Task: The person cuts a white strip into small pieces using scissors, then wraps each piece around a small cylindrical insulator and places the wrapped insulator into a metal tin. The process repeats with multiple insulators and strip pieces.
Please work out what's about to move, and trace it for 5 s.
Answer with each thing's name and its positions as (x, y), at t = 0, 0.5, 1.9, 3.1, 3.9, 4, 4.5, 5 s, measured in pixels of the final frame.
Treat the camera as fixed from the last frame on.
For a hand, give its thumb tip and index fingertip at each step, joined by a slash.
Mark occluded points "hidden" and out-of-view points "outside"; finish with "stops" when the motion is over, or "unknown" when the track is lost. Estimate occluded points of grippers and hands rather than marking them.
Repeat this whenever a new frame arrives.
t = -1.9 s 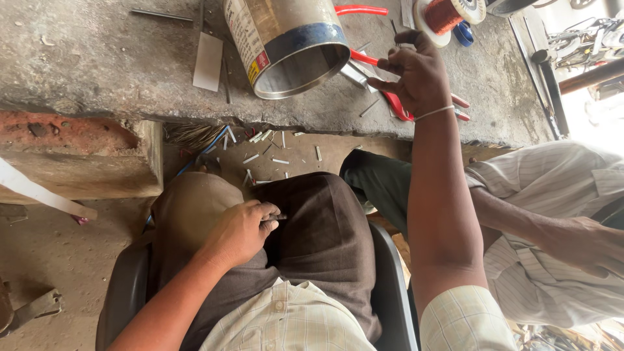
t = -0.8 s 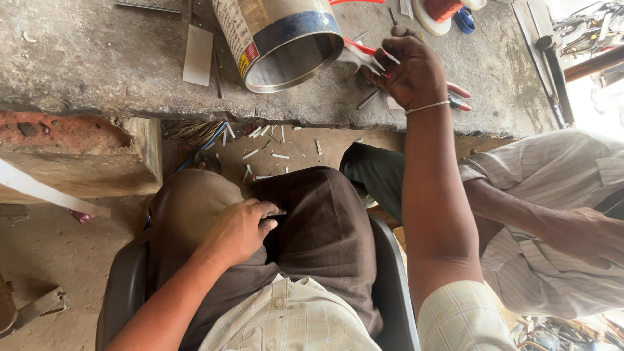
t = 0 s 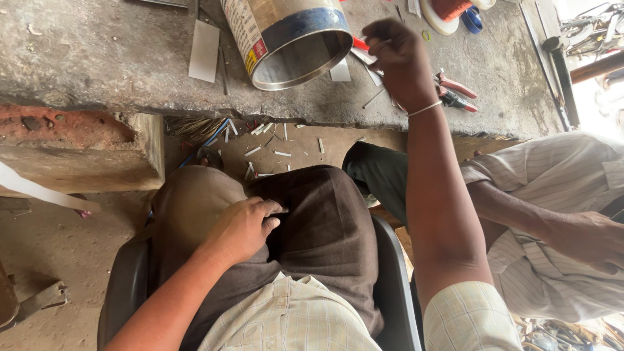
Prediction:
red-handled scissors: (372, 64) (395, 101) stops
white rectangular paper piece: (204, 51) (204, 51) (204, 51) hidden (300, 208) (297, 209) (291, 209) (291, 211)
white paper piece: (339, 70) (339, 70) hidden (437, 254) (331, 224) (322, 219) (312, 207) (313, 212)
left hand: (276, 222)/(277, 209) (279, 223)/(278, 210) (272, 240)/(273, 226) (275, 110)/(259, 80) (304, 214)/(297, 211) (300, 213)/(293, 210) (292, 207)/(291, 191) (292, 210)/(292, 194)
right hand: (369, 37)/(361, 31) (326, 64)/(358, 24) (336, 80)/(341, 79) (359, 220)/(365, 219) (315, 213)/(305, 211) (311, 212)/(301, 211) (297, 221)/(294, 215) (297, 224)/(293, 218)

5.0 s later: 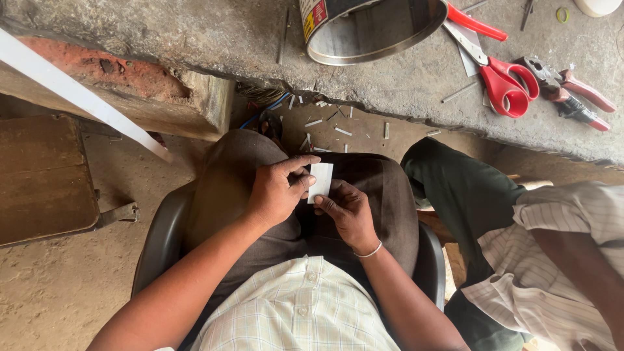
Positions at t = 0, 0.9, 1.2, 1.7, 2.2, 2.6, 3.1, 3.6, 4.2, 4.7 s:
red-handled scissors: (492, 70) (492, 70) (491, 73) (389, 232) (347, 222) (345, 223) (344, 224) (346, 225) (356, 223) (359, 221)
white rectangular paper piece: (320, 182) (327, 193) (332, 200) (322, 177) (323, 175) (325, 174) (325, 173) (329, 174) (346, 186) (346, 188)
white paper piece: (321, 184) (331, 201) (332, 214) (312, 194) (313, 193) (314, 193) (312, 193) (317, 195) (336, 205) (333, 208)
left hand: (314, 179)/(320, 160) (327, 202)/(322, 201) (326, 216)/(324, 211) (302, 199)/(304, 188) (306, 200)/(305, 185) (306, 200)/(304, 187) (305, 200)/(304, 184) (311, 203)/(309, 185) (328, 213)/(320, 186) (330, 213)/(323, 191)
right hand: (317, 198)/(316, 190) (544, 114)/(549, 94) (523, 115)/(533, 88) (374, 303)/(348, 262) (323, 285)/(320, 255) (323, 285)/(318, 256) (320, 281)/(315, 258) (323, 279)/(320, 264) (333, 277)/(326, 256) (334, 267)/(329, 253)

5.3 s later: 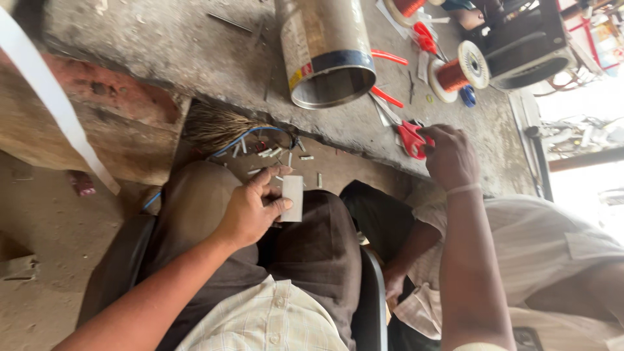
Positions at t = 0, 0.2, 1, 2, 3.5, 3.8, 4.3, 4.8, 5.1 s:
white rectangular paper piece: (292, 198) (294, 200) (248, 68) (239, 74) stops
white paper piece: (293, 199) (298, 198) (320, 226) (290, 206) (300, 225) (300, 226) (302, 224) (298, 231) (299, 229)
left hand: (290, 203)/(288, 171) (292, 203)/(292, 170) (300, 91)/(297, 69) (289, 195)/(287, 191) (306, 213)/(303, 207) (306, 211)/(303, 207) (308, 212)/(304, 207) (304, 216)/(301, 215) (301, 216)/(303, 217)
right hand: (422, 144)/(419, 128) (344, 189)/(344, 174) (318, 217)/(314, 208) (292, 220)/(293, 227) (305, 219)/(303, 213) (305, 217)/(303, 213) (309, 215)/(305, 212) (306, 220)/(302, 220) (309, 219)/(303, 219)

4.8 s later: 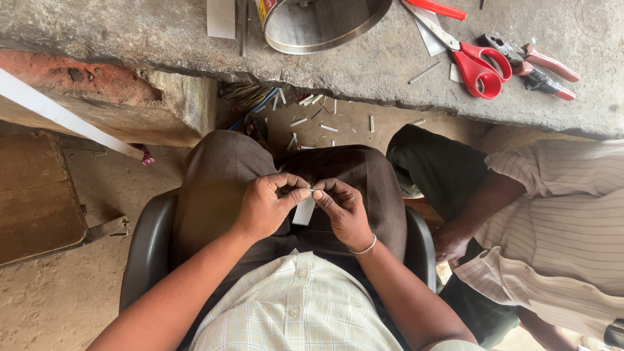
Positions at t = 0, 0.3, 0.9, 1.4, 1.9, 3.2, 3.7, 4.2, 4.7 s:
white paper piece: (304, 209) (305, 206) (306, 203) (307, 190) hidden (322, 183) (318, 188) (314, 193) hidden
left hand: (308, 191)/(306, 189) (306, 191)/(310, 191) (309, 189)/(311, 189) (312, 173)/(313, 173) (305, 165)/(304, 158) (320, 177)/(320, 174) (317, 191)/(314, 189) (317, 183)/(311, 181) (316, 189)/(315, 183)
right hand: (315, 195)/(311, 194) (318, 193)/(312, 193) (317, 187)/(315, 187) (319, 173)/(319, 175) (310, 167)/(315, 165) (330, 180)/(327, 180) (323, 195)/(325, 191) (328, 183)/(326, 181) (322, 192)/(328, 188)

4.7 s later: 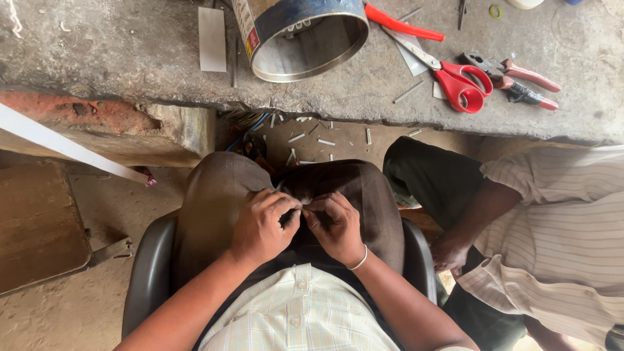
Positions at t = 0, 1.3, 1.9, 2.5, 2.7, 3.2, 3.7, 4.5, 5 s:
white paper piece: hidden (302, 203) (299, 203) (289, 218) (274, 211) (223, 188) hidden hidden hidden
left hand: (299, 212)/(298, 206) (287, 199)/(286, 195) (298, 212)/(298, 195) (284, 214)/(282, 208) (270, 221)/(268, 213) (202, 198)/(215, 183) (223, 204)/(224, 188) (224, 214)/(225, 197) (233, 217)/(234, 199)
right hand: (306, 213)/(311, 209) (317, 204)/(318, 191) (304, 217)/(307, 209) (294, 235)/(290, 224) (281, 242)/(275, 229) (244, 221)/(231, 194) (257, 75)/(241, 45) (234, 50)/(238, 42) (249, 43)/(254, 46)

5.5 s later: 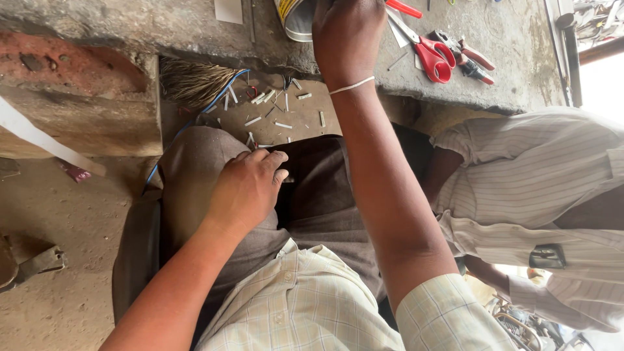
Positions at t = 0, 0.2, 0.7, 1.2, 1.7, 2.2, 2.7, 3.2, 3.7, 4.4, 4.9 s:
red-handled scissors: (423, 49) (423, 49) (423, 49) (423, 49) (423, 49) (424, 46) (418, 43) (447, 35) stops
white rectangular paper piece: (228, 10) (228, 10) (228, 10) (228, 10) (228, 10) outside outside outside (268, 87) (297, 149) (299, 152)
white paper piece: (401, 35) (401, 35) (401, 35) (401, 35) (401, 35) (401, 35) (401, 35) (401, 35) (400, 15) (305, 145) (306, 151)
metal tin with blue rim: (302, 15) (302, 15) outside outside outside outside stops
pliers with bright orange-red handles: (402, 7) (402, 7) (402, 7) (402, 7) (402, 7) (402, 7) (402, 7) outside outside stops
left hand: (285, 174)/(283, 155) (285, 175)/(283, 157) (285, 178)/(283, 158) (303, 76)/(280, 19) outside outside outside outside (320, 108)/(305, 88) (307, 147)/(301, 143) (306, 155)/(306, 125)
right hand: outside outside outside outside (391, 4)/(388, 7) (460, 61)/(463, 34) (435, 41)/(445, 11) (429, 29)/(455, 6) (415, 27)/(428, 26) (319, 156)/(306, 157) (312, 167)/(309, 152)

